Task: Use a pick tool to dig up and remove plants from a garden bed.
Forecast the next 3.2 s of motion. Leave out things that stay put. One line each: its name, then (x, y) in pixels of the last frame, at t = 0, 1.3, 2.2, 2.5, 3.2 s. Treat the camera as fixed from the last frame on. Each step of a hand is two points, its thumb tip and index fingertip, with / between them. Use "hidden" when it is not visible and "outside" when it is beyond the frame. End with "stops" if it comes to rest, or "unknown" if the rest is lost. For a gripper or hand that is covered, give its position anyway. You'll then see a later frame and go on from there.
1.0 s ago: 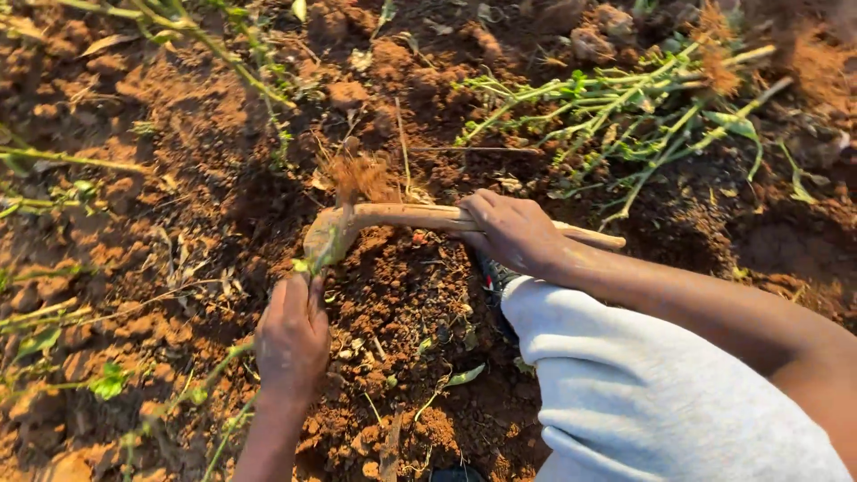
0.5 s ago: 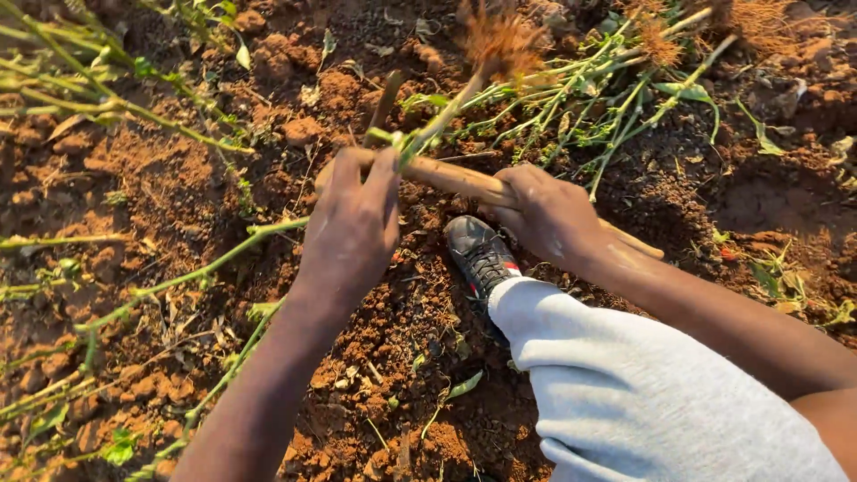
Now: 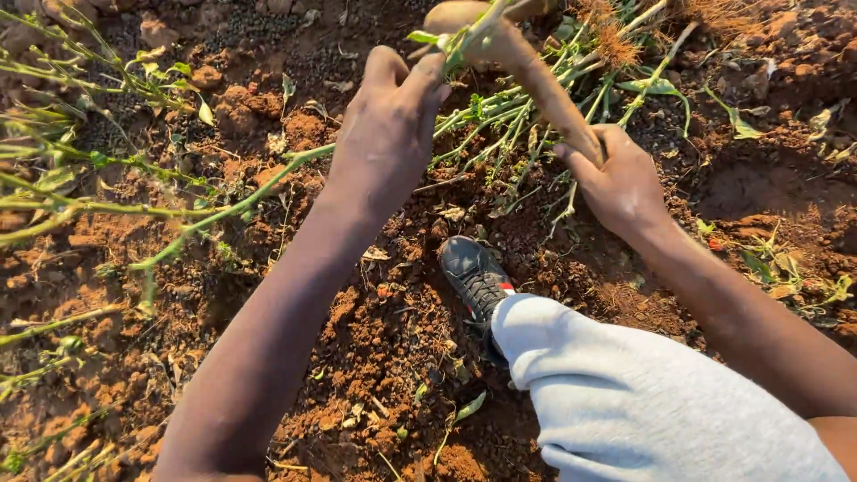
wooden-handled pick: (536, 78) (627, 77) (274, 257) (252, 338) outside
green branching plant with roots: (321, 153) (449, 110) (449, 110) (449, 110) hidden
left hand: (443, 95)/(442, 62) (515, 93)/(512, 60) (242, 358)/(231, 346) (256, 423)/(223, 422) (341, 411)/(318, 394)
right hand: (560, 155)/(581, 147) (612, 102)/(622, 110) (339, 256)/(326, 233) (278, 336)/(277, 315) outside/(155, 450)

